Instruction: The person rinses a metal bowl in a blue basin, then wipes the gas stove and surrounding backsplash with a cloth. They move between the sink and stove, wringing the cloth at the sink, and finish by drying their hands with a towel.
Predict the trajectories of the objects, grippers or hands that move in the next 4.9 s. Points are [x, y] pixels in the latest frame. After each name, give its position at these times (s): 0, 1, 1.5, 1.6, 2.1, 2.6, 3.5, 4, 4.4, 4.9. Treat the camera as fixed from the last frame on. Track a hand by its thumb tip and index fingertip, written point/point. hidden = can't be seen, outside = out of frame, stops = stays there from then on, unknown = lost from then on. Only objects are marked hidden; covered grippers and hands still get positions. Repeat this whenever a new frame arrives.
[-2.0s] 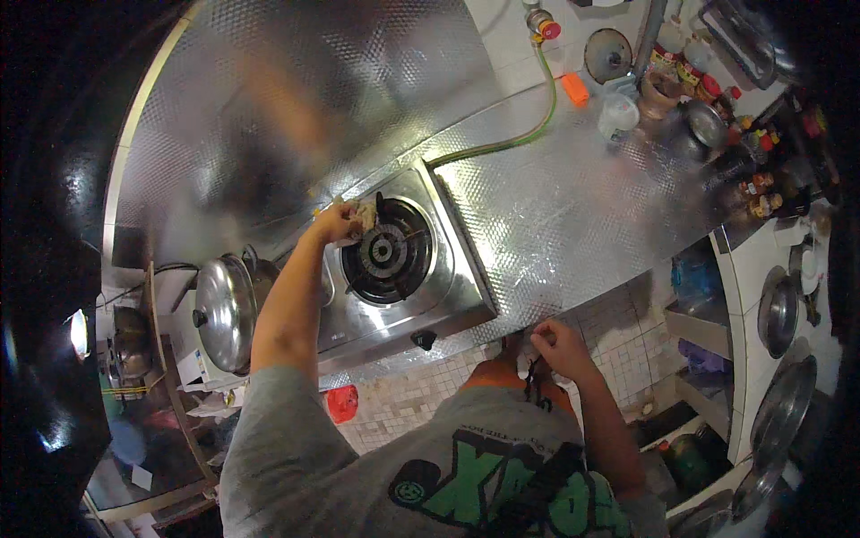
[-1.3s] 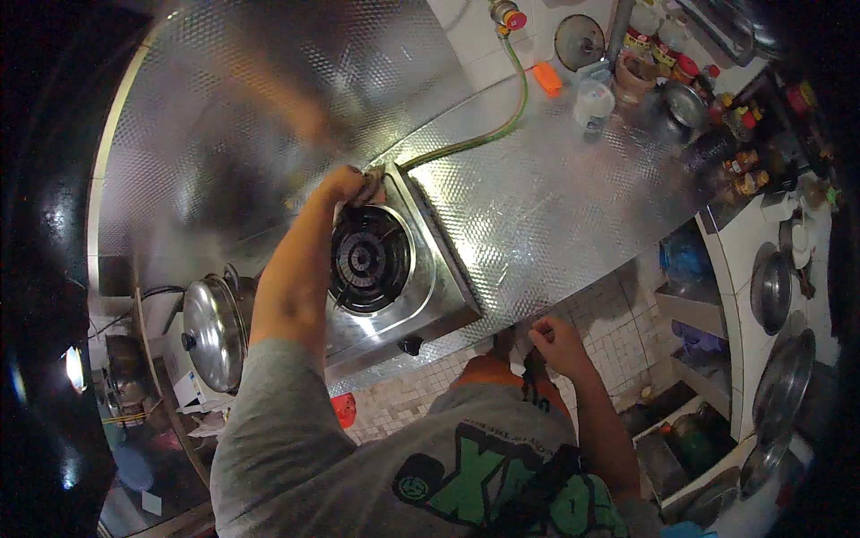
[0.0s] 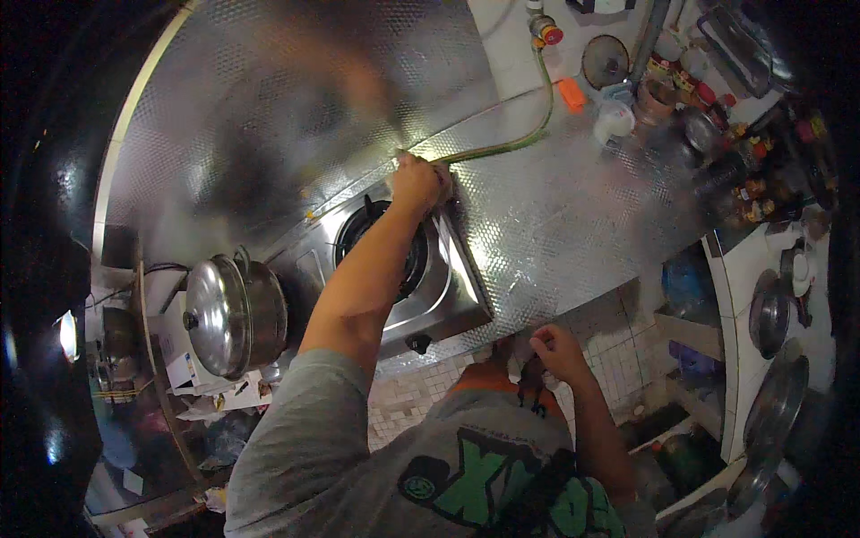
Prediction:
beige cleaning cloth: [438, 180] [379, 197] [401, 199] [410, 187] [453, 229] [448, 284] [361, 324] [371, 317] [340, 351] [371, 369]
left hand: [428, 177]/[423, 175] [423, 181]/[411, 175] [451, 200]/[422, 173] [435, 183]/[400, 162] [477, 240]/[458, 213] [470, 310]/[431, 284] [359, 314]/[323, 310] [395, 321]/[360, 303] [362, 361]/[333, 353] [387, 367]/[358, 369]
right hand: [532, 342]/[538, 336] [544, 344]/[549, 339] [551, 343]/[554, 339] [555, 344]/[558, 341] [551, 346]/[556, 338] [548, 354]/[551, 346] [510, 358]/[515, 349] [485, 371]/[491, 361] [481, 384]/[487, 374] [498, 389]/[503, 378]

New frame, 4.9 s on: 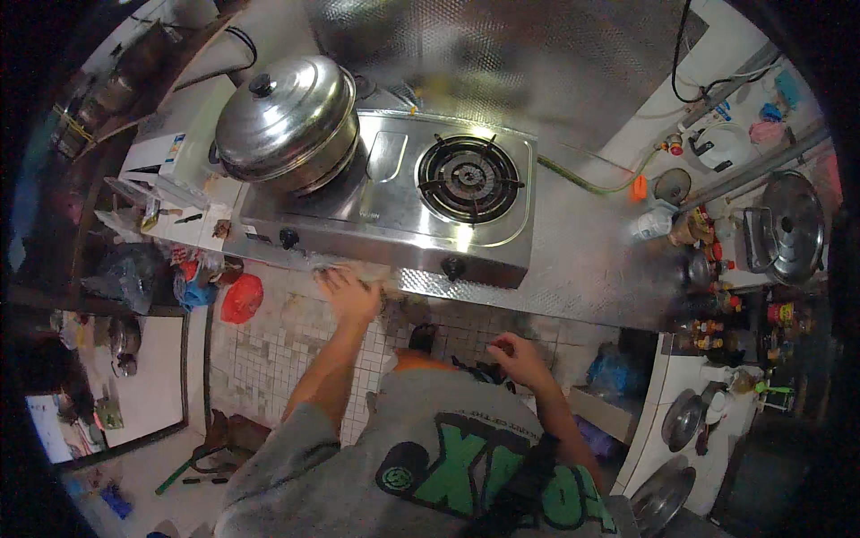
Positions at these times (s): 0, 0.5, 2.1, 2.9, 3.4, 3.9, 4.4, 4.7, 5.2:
beige cleaning cloth: [357, 277] [425, 292] [347, 273] [528, 293] [537, 259] [544, 222] [550, 218] [575, 200] [380, 41]
left hand: [376, 284]/[343, 269] [443, 299]/[420, 278] [371, 283]/[352, 269] [534, 310]/[534, 282] [549, 242]/[527, 219] [552, 201]/[533, 182] [561, 215]/[556, 201] [566, 185]/[560, 187] [367, 12]/[373, 9]
right hand: [491, 349]/[494, 344] [530, 364]/[531, 360] [463, 340]/[470, 336] [537, 360]/[538, 358] [584, 330]/[583, 328] [599, 206]/[599, 204] [575, 260]/[573, 260] [582, 265]/[580, 261] [588, 259]/[587, 256]

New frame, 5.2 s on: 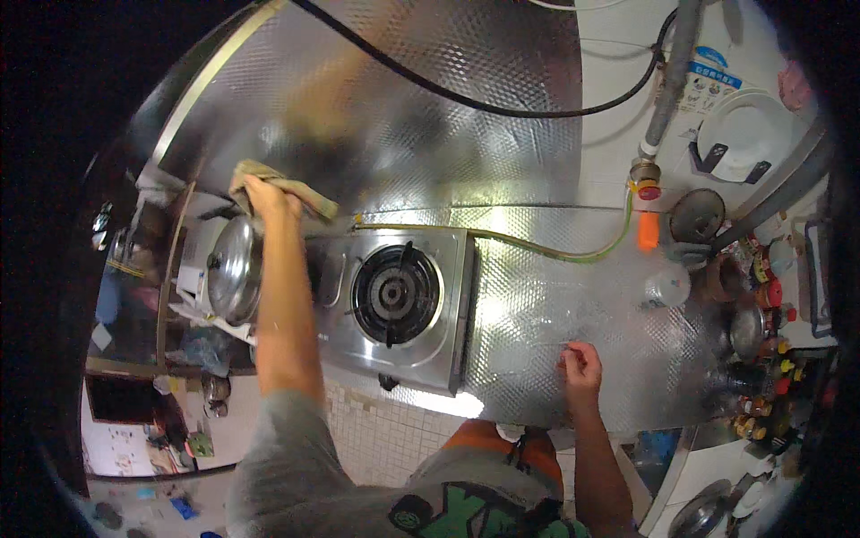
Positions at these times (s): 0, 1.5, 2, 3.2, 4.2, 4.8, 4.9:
beige cleaning cloth: [277, 187] [379, 164] [276, 169] [386, 210] [414, 107] [431, 195] [413, 195]
left hand: [249, 174]/[262, 159] [394, 144]/[388, 148] [271, 156]/[272, 153] [349, 197]/[367, 194] [397, 83]/[405, 64] [432, 209]/[441, 210] [424, 203]/[432, 202]
right hand: [568, 352]/[570, 347] [512, 342]/[513, 338] [521, 347]/[519, 346] [550, 368]/[544, 369] [565, 367]/[560, 368] [552, 377]/[544, 378] [552, 377]/[544, 380]

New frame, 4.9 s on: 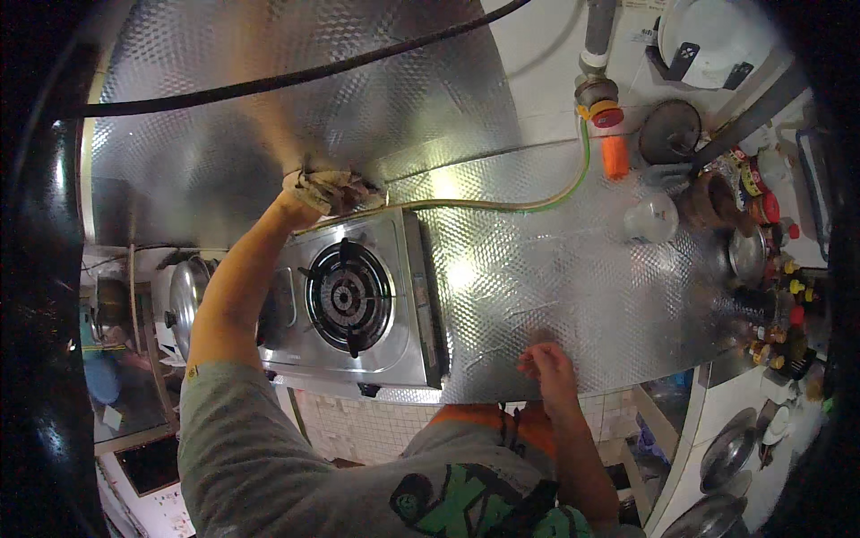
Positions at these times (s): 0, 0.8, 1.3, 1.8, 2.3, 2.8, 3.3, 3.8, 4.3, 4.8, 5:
beige cleaning cloth: [333, 190] [427, 113] [153, 160] [199, 223] [279, 237] [281, 234] [291, 230] [327, 210] [361, 206] [365, 208] [371, 207]
left hand: [347, 195]/[357, 190] [415, 121]/[434, 99] [185, 144]/[168, 148] [177, 213]/[191, 199] [265, 215]/[269, 223] [282, 219]/[283, 224] [295, 220]/[291, 221] [327, 211]/[326, 208] [361, 199]/[358, 197] [370, 208]/[349, 212] [375, 205]/[357, 202]
right hand: [537, 348]/[529, 352] [543, 343]/[535, 347] [537, 340]/[530, 343] [518, 338]/[510, 342] [508, 341]/[500, 343] [501, 344]/[493, 348] [509, 348]/[502, 353] [508, 347]/[501, 352] [517, 345]/[511, 350] stops

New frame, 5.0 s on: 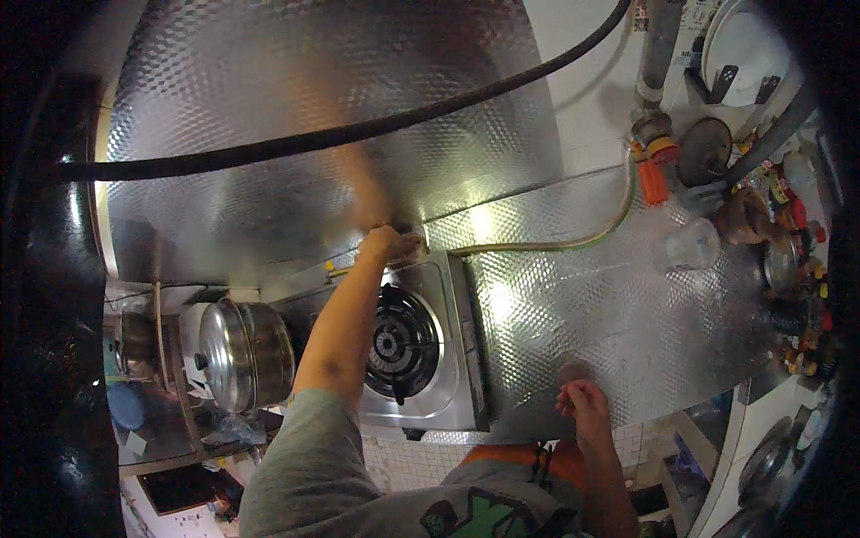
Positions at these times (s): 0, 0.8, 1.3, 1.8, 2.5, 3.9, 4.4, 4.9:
beige cleaning cloth: [408, 246] [410, 245] [418, 240] [422, 221] [498, 217] [523, 288] [582, 257] [627, 291]
left hand: [413, 244]/[393, 242] [408, 255]/[394, 251] [412, 239]/[398, 235] [408, 201]/[422, 207] [505, 235]/[491, 216] [542, 283]/[530, 257] [589, 266]/[582, 228] [624, 306]/[638, 286]
right hand: [572, 385]/[565, 390] [581, 389]/[575, 393] [577, 389]/[572, 394] [587, 391]/[579, 396] [596, 397]/[590, 400] [642, 409]/[634, 413] [649, 411]/[642, 414] [655, 389]/[663, 379]

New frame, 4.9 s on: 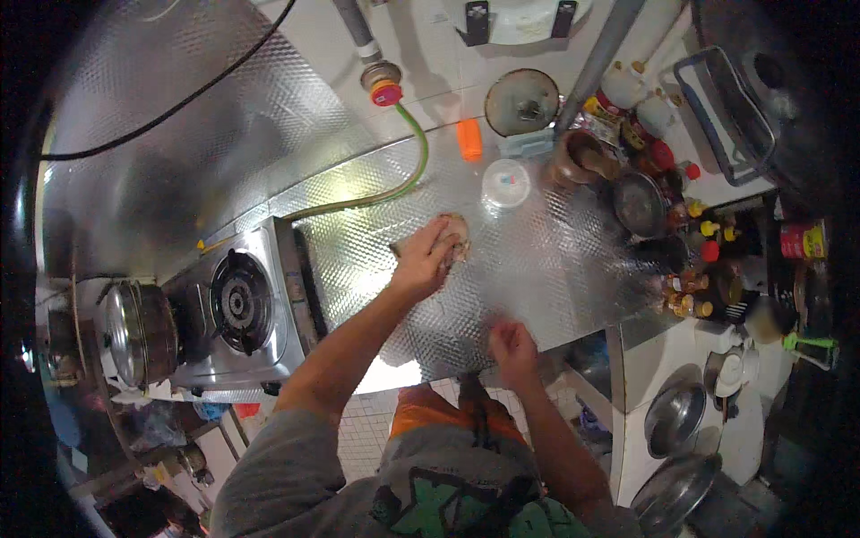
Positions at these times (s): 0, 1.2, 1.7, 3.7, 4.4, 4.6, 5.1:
beige cleaning cloth: [443, 239] [472, 250] [481, 256] [486, 252] [461, 235] [461, 218] [386, 235]
yellow-green gas hose: [349, 203] [349, 203] [349, 203] [349, 203] [351, 208] [348, 220] [319, 235]
left hand: [443, 254]/[452, 233] [437, 238]/[427, 223] [452, 255]/[453, 247] [396, 305]/[391, 297] [395, 213]/[390, 200] [396, 219]/[391, 211] [374, 235]/[372, 225]
right hand: [491, 332]/[500, 322] [486, 259]/[495, 234] [502, 252]/[509, 245] [515, 286]/[527, 271] [451, 263]/[454, 228] [445, 225]/[450, 186] [375, 257]/[369, 230]

